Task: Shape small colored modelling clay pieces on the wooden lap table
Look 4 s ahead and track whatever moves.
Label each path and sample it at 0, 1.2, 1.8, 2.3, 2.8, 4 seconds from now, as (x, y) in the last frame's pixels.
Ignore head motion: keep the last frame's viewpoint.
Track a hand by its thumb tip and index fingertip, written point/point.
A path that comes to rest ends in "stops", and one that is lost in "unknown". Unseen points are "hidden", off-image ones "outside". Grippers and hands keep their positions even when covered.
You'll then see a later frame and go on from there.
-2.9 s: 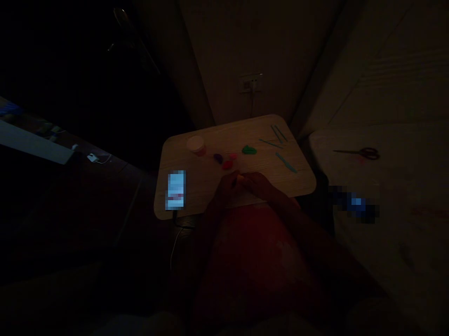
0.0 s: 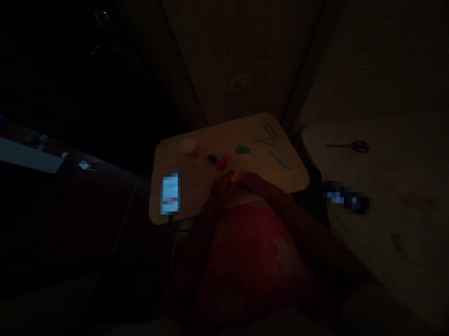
left hand: (239, 180)/(237, 178) (237, 178)/(236, 174) (242, 184)/(237, 180) (241, 183)/(237, 181) (240, 181)/(237, 181) (238, 181)/(238, 169)

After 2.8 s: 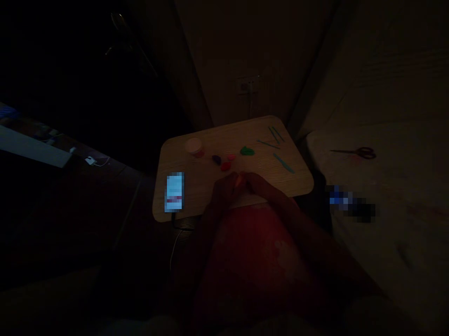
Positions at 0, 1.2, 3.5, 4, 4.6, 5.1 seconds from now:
left hand: (243, 183)/(240, 182) (241, 182)/(241, 170) (244, 183)/(244, 184) (242, 183)/(242, 185) (241, 181)/(241, 184) (238, 177)/(235, 186)
right hand: (238, 183)/(239, 188) (236, 182)/(234, 184) (334, 213)/(342, 204) unknown

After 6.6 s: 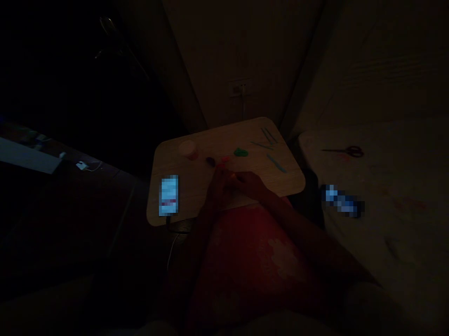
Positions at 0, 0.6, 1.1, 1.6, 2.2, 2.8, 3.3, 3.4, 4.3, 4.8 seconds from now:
orange modelling clay piece: (233, 176) (233, 178) (233, 182) (232, 182) (231, 181) (233, 186) (233, 185) stops
left hand: (233, 182)/(235, 174) (238, 185)/(236, 170) (236, 183)/(235, 177) (233, 180)/(233, 184) (235, 182)/(235, 182) (243, 193)/(236, 182) (238, 186)/(234, 184) (236, 183)/(233, 185) (235, 184)/(233, 182) (236, 186)/(238, 172)

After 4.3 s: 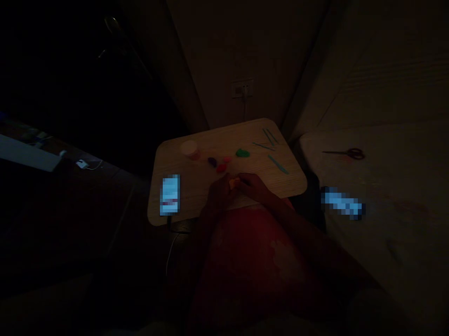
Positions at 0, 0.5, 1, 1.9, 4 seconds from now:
left hand: (237, 185)/(234, 183) (238, 187)/(240, 173) (237, 184)/(236, 176) (233, 179)/(236, 183) (233, 180)/(232, 183)
right hand: (233, 182)/(235, 187) (235, 179)/(232, 182) (238, 175)/(234, 183) (243, 183)/(241, 185) (330, 203)/(343, 189)

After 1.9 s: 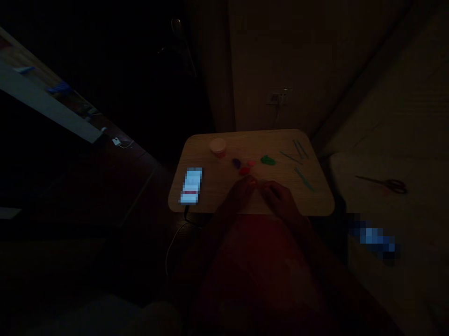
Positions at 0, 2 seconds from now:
black smartphone with dark screen: (374, 239) (361, 229)
right hand: (265, 189)/(261, 191) (353, 232)/(372, 220)

